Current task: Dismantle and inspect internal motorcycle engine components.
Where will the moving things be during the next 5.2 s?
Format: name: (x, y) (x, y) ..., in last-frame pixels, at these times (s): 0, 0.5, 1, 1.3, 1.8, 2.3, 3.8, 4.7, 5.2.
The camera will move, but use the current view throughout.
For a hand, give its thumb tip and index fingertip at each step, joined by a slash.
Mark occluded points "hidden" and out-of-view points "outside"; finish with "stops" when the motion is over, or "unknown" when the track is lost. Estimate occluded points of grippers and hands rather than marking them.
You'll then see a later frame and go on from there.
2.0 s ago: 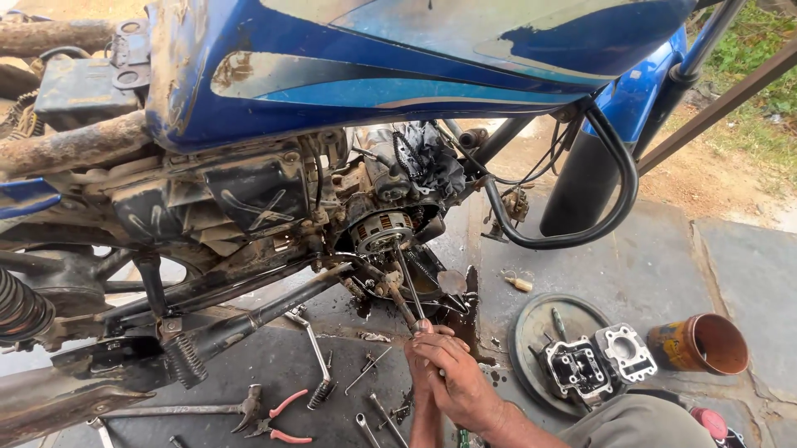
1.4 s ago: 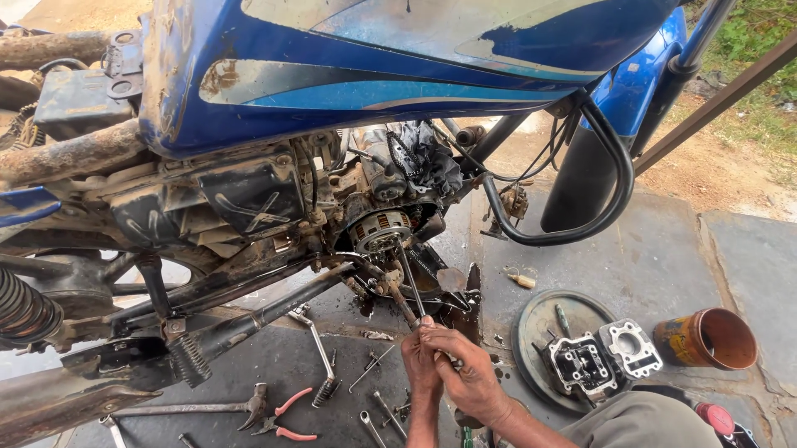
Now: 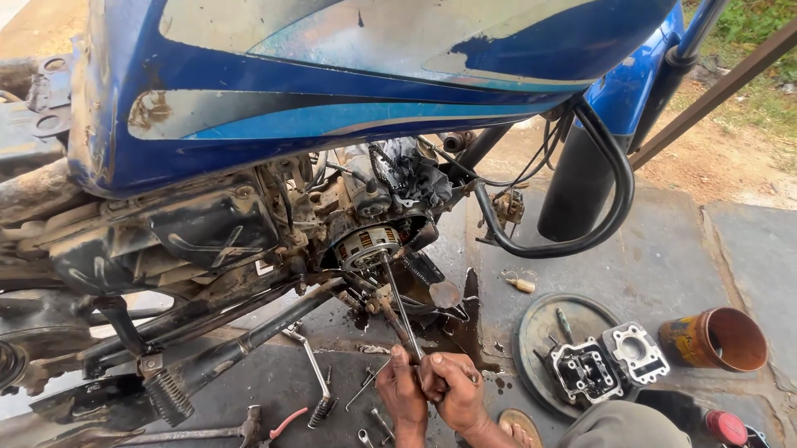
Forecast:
metal T-handle socket wrench: (406, 324) (398, 315) (408, 319) (407, 328) (416, 336) (417, 329) (403, 338) (392, 334) (400, 326)
left hand: (392, 350)/(420, 372) (397, 336)/(433, 334) (377, 317)/(403, 302) (413, 322)/(411, 315) (412, 321)/(412, 315) (417, 317)/(411, 306) (396, 310)/(398, 308) (392, 358)/(411, 371) (398, 354)/(414, 375)
right hand: (440, 356)/(435, 388) (384, 389)/(393, 381) (394, 395)/(409, 384) (413, 407)/(401, 388) (426, 367)/(415, 375) (441, 356)/(418, 358) (417, 368)/(403, 370) (400, 371)/(393, 362) (403, 373)/(399, 375)

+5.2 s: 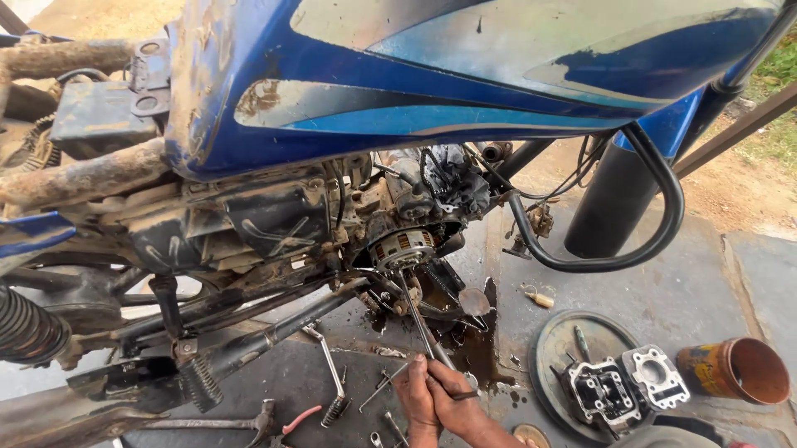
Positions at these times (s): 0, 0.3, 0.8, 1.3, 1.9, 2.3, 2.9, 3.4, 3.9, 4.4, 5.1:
metal T-handle socket wrench: (420, 329) (416, 326) (418, 325) (409, 331) (419, 341) (417, 334) (414, 339) (409, 332) (407, 328) (409, 327) (440, 352)
left hand: (417, 357)/(432, 378) (417, 358)/(433, 372) (417, 359)/(440, 367) (393, 352)/(414, 341) (411, 301)/(409, 288) (417, 299)/(402, 280) (420, 360)/(427, 376) (420, 365)/(417, 357) (426, 360)/(426, 350) unknown
right hand: (422, 376)/(418, 377) (423, 376)/(422, 377) (424, 377)/(419, 373) (415, 370)/(414, 353) (428, 391)/(435, 364) (433, 376)/(424, 361) (425, 378)/(424, 351) (423, 352)/(407, 354) (423, 351)/(412, 364) (415, 367)/(424, 343) (532, 377)/(460, 371)

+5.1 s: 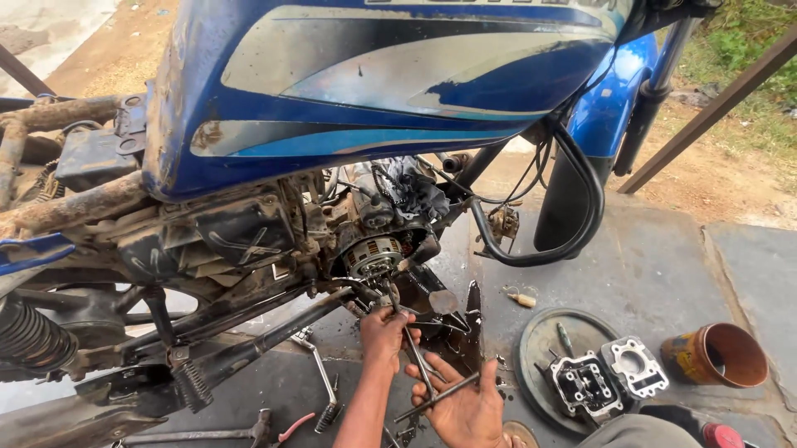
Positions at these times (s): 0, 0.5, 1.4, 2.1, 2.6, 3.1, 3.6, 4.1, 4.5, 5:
metal T-handle socket wrench: (411, 343) (418, 329) (412, 330) (405, 318) (406, 314) (404, 320) (405, 325) (410, 330) stops
left hand: (406, 312)/(409, 312) (415, 300)/(414, 299) (419, 333)/(410, 327) (419, 349)/(396, 335) (425, 343)/(410, 334) (412, 353)/(407, 347) (409, 315)/(410, 322) (410, 311)/(410, 315) (413, 307)/(412, 311) (414, 308)/(415, 311)
right hand: (486, 356)/(426, 357) (441, 359)/(430, 348) (431, 360)/(424, 347) (419, 337)/(406, 339) (418, 334)/(410, 340) (413, 348)/(418, 338) (413, 358)/(439, 330) (427, 380)/(425, 362) (426, 432)/(436, 399) (422, 391)/(409, 365)

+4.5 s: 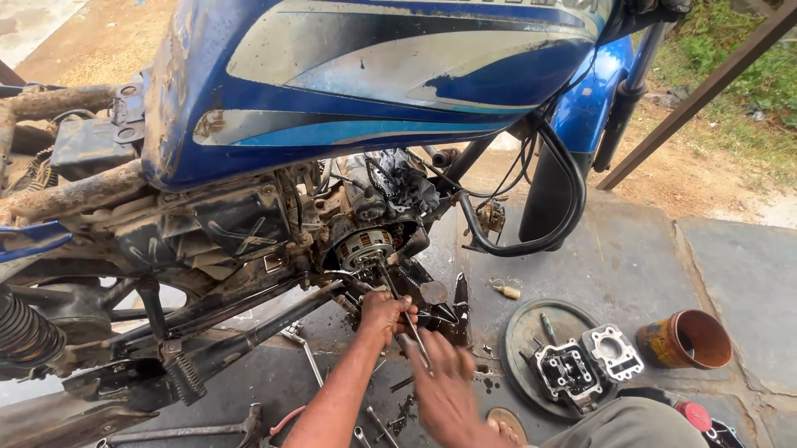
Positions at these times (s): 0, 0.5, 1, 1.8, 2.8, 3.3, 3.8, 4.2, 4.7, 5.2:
right hand: (425, 420)/(436, 388) (421, 380)/(408, 354) (437, 395)/(459, 371) (450, 412)/(462, 390) (461, 398)/(465, 385) (447, 384)/(435, 350) (435, 374)/(445, 347) (443, 381)/(434, 352) (439, 374)/(432, 338) (429, 376)/(435, 343)

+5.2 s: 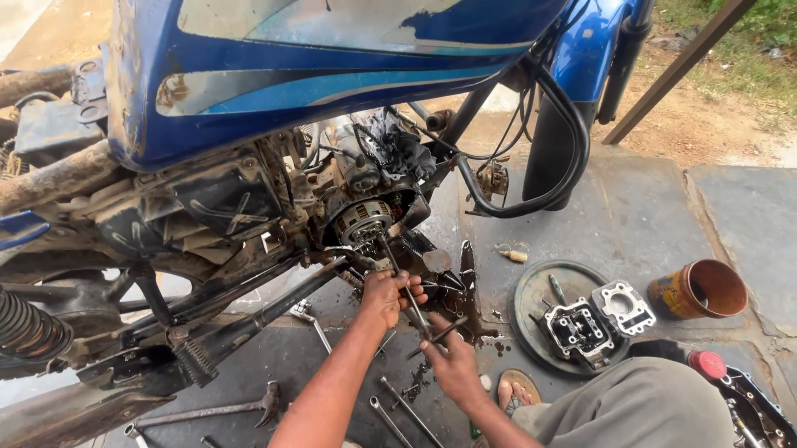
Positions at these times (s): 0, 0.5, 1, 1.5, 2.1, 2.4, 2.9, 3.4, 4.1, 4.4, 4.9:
left hand: (406, 273)/(408, 274) (404, 274)/(405, 277) (406, 272)/(407, 276) (405, 279)/(408, 280) (406, 287)/(408, 284) (408, 286)/(405, 282) (412, 280)/(408, 284) (405, 280)/(408, 282) (413, 285)/(410, 290) stops
right hand: (426, 347)/(431, 315) (425, 351)/(414, 318) (425, 332)/(423, 328) (426, 323)/(419, 327) (443, 317)/(432, 328) (434, 356)/(451, 340) (435, 328)/(432, 346) (439, 321)/(429, 341) (436, 329)/(426, 339) (432, 326)/(431, 338) (424, 342)/(437, 333)

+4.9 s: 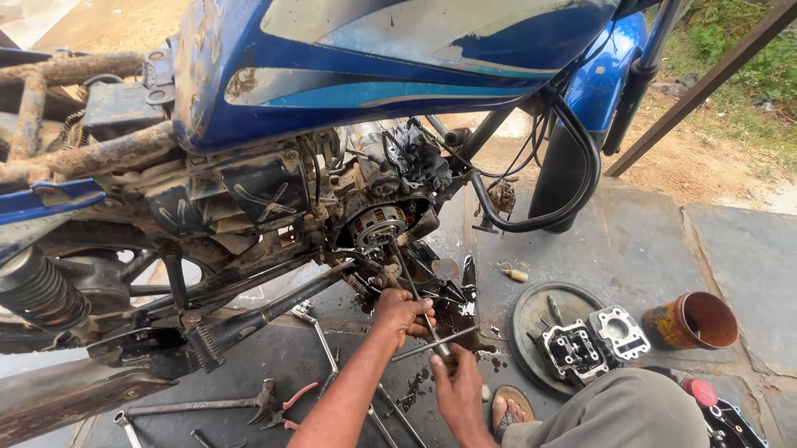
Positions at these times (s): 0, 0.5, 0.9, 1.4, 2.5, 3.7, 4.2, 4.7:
left hand: (428, 300)/(427, 304) (431, 295)/(429, 301) (428, 301)/(427, 304) (431, 298)/(425, 303) (418, 295)/(420, 297) (361, 254)/(358, 242) (373, 270)/(371, 258) (365, 261)/(362, 246)
right hand: (437, 356)/(449, 348) (453, 327)/(444, 344) (441, 357)/(458, 342) (441, 332)/(444, 345) (452, 324)/(450, 333) (465, 325)/(455, 335) (471, 325)/(461, 334) (465, 321)/(454, 331)

